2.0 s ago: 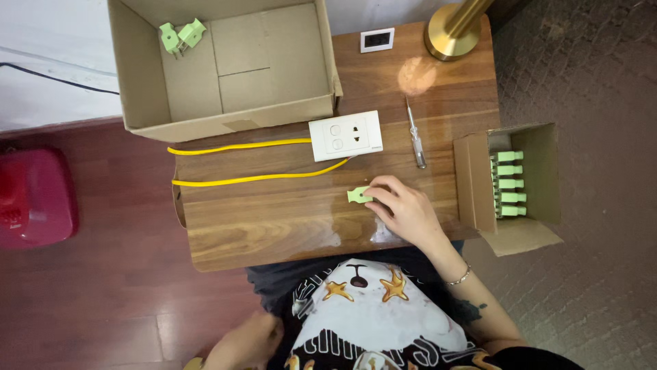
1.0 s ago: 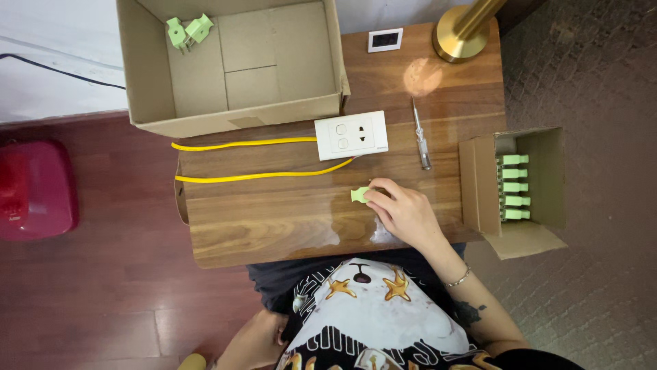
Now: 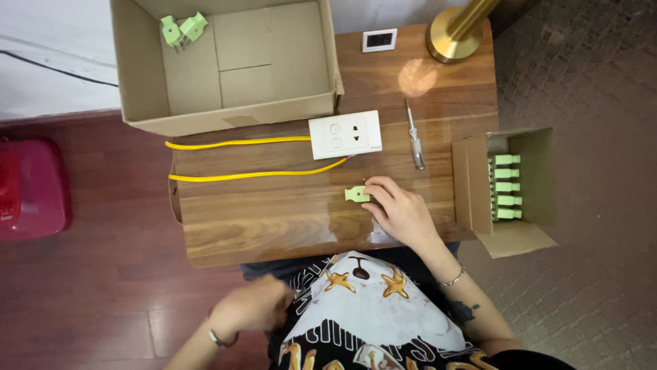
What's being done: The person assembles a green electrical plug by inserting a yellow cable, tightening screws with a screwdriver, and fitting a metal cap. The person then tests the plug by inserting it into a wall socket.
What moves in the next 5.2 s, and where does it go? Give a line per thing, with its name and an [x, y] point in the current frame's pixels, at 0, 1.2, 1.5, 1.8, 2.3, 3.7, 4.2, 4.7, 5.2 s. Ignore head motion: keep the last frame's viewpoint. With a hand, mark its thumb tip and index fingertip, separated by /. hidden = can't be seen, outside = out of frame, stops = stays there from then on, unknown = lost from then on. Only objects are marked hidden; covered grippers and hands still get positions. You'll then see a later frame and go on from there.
green two-pin plug: [357, 194] [352, 186] [350, 179] [353, 180] [356, 184] [351, 168] stops
clear-handled tester screwdriver: [414, 137] [414, 137] [414, 137] [414, 137] [414, 137] [404, 185] [393, 192] [390, 196] [387, 195]
left hand: [272, 313]/[275, 316] [351, 197]/[349, 185] [350, 190]/[349, 179] [352, 191]/[350, 181] [358, 194]/[357, 183] [350, 180]/[349, 172] stops
right hand: [366, 204]/[368, 194] [368, 183]/[366, 177] [373, 179]/[370, 176] [367, 185]/[357, 184] [359, 187]/[359, 189] [410, 196]/[411, 190] [400, 200]/[401, 195] [398, 206]/[397, 202] [394, 205]/[395, 201]

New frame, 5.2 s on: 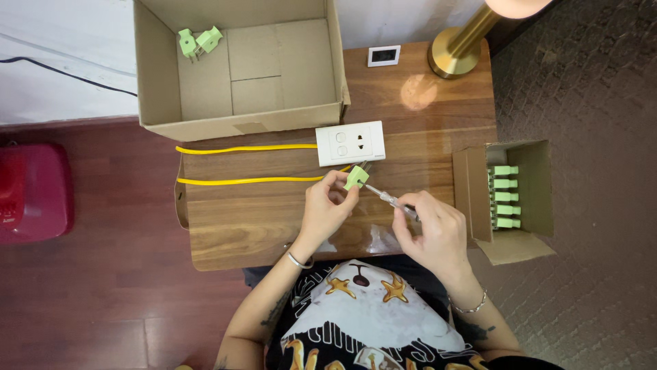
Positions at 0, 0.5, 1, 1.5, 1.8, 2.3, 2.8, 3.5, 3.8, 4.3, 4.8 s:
right hand: [397, 209]/[398, 205] [399, 206]/[399, 196] [396, 206]/[398, 195] [394, 208]/[393, 185] [396, 199]/[396, 180] [397, 201]/[401, 197] [394, 205]/[397, 199] [396, 207]/[398, 203] [393, 200]/[402, 201] [399, 202]/[402, 196] [391, 204]/[395, 199]

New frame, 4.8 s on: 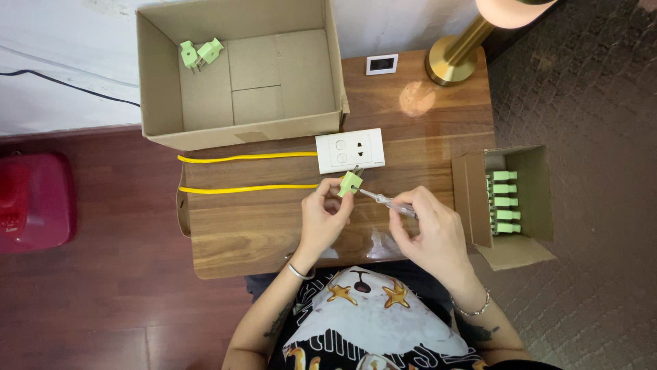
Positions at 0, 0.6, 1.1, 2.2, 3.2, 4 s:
right hand: [391, 211]/[394, 206] [385, 208]/[397, 208] [394, 211]/[396, 206] [375, 206]/[391, 210] [391, 210]/[391, 204] [400, 203]/[404, 201]

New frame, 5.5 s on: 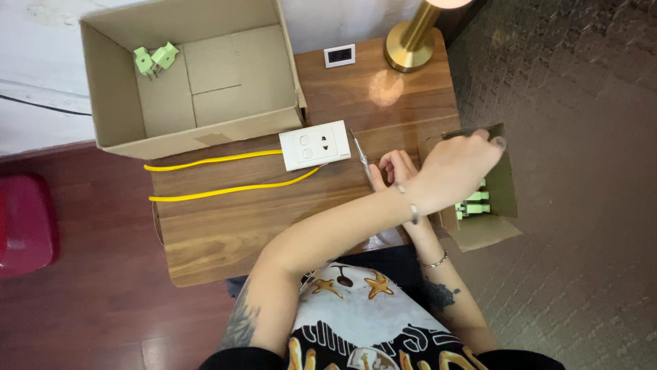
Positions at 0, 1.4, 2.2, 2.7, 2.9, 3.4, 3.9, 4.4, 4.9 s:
clear-handled tester screwdriver: [362, 158] [362, 162] [366, 162] [365, 163] [369, 162] [379, 177] [347, 174] stops
green two-pin plug: [164, 56] [166, 53] [262, 94] [333, 188] stops
left hand: [472, 164]/[486, 156] [155, 58]/[161, 51] [268, 110]/[273, 74] [341, 197]/[330, 186] [340, 194]/[325, 184] [339, 193]/[330, 181] stops
right hand: [370, 166]/[380, 167] [375, 166]/[376, 168] [374, 169]/[376, 165] [365, 175]/[378, 173] [369, 176]/[382, 173] [366, 174]/[376, 169] [337, 177]/[341, 168] [332, 175]/[343, 170] [329, 177]/[336, 174]

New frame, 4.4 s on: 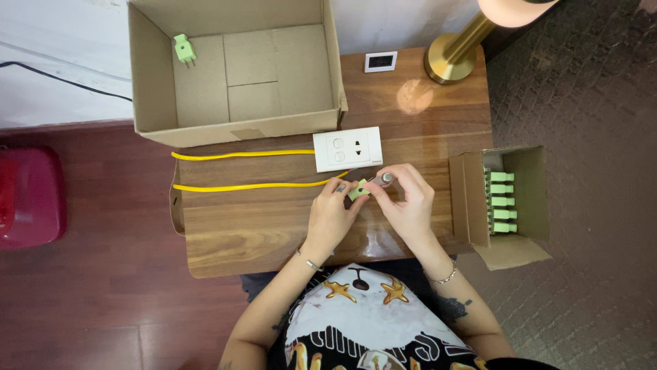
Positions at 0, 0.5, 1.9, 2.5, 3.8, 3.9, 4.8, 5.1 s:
clear-handled tester screwdriver: [380, 181] [377, 183] [371, 186] [368, 187] [366, 183] [365, 182] [367, 188] [368, 182]
right hand: [366, 181]/[378, 177] [362, 183]/[370, 180] [370, 185]/[361, 186] [371, 189]/[360, 185] [376, 180]/[353, 179] [372, 187]/[351, 173] [354, 196]/[360, 179] [362, 187]/[361, 174]

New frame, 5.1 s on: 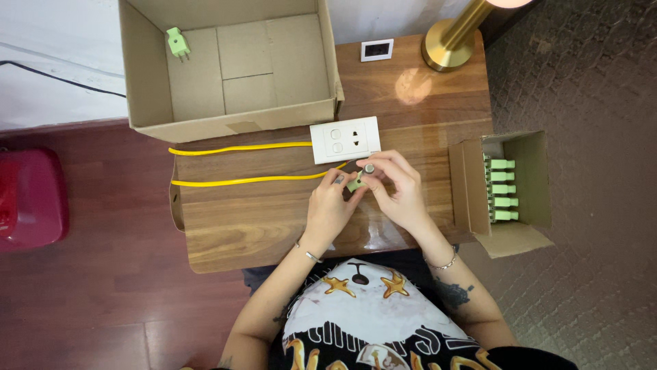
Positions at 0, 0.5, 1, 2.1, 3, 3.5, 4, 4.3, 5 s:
clear-handled tester screwdriver: [366, 172] [375, 179] [416, 151] [412, 143] stops
green two-pin plug: [355, 183] [358, 181] [359, 181] [357, 195] stops
green plug cover: hidden hidden hidden hidden [366, 190] [367, 180] [371, 174] [380, 168] [380, 169]
left hand: [364, 191]/[355, 178] [363, 192]/[355, 177] [362, 193]/[354, 177] [357, 207]/[356, 186] stops
right hand: [361, 177]/[359, 164] [371, 182]/[368, 171] [418, 162]/[420, 165] [370, 197]/[366, 186] [369, 200]/[367, 181] [376, 183]/[369, 176] [381, 182]/[378, 180] [387, 179]/[385, 180] [376, 190]/[375, 191]

